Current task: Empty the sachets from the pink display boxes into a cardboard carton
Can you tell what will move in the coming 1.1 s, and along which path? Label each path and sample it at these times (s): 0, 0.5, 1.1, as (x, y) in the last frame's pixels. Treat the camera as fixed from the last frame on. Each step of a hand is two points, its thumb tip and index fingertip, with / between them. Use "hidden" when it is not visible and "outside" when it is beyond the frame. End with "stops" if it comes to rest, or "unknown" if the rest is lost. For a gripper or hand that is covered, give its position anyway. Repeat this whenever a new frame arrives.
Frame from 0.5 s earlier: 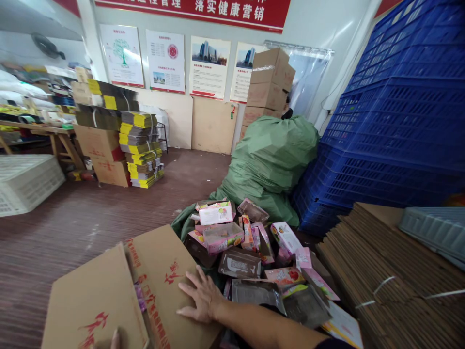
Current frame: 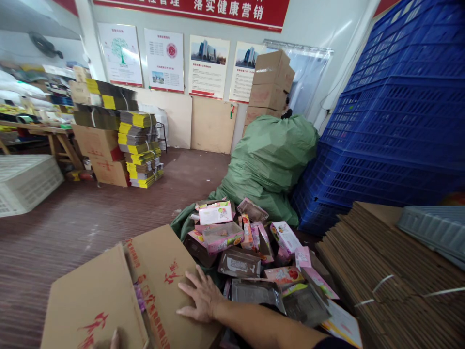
brown cardboard carton with red print: (137, 294) (140, 309) (140, 328)
right hand: (177, 320)/(179, 286) (179, 320)/(180, 288) (188, 311)/(192, 282)

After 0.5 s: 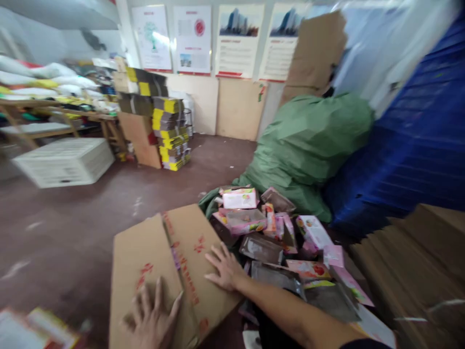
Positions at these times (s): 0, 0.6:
brown cardboard carton with red print: (174, 267) (175, 280)
left hand: (173, 301)/(158, 281) outside
right hand: (205, 281)/(205, 257) (212, 276)/(215, 254)

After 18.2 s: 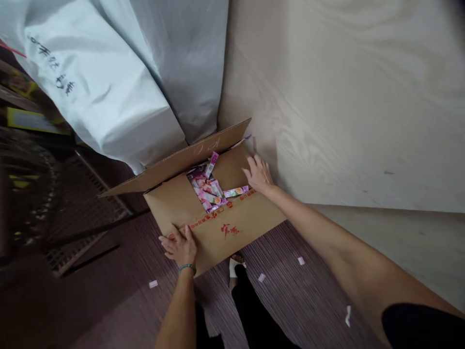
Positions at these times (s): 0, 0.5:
right hand: (246, 165)/(245, 154) (246, 150)/(249, 153)

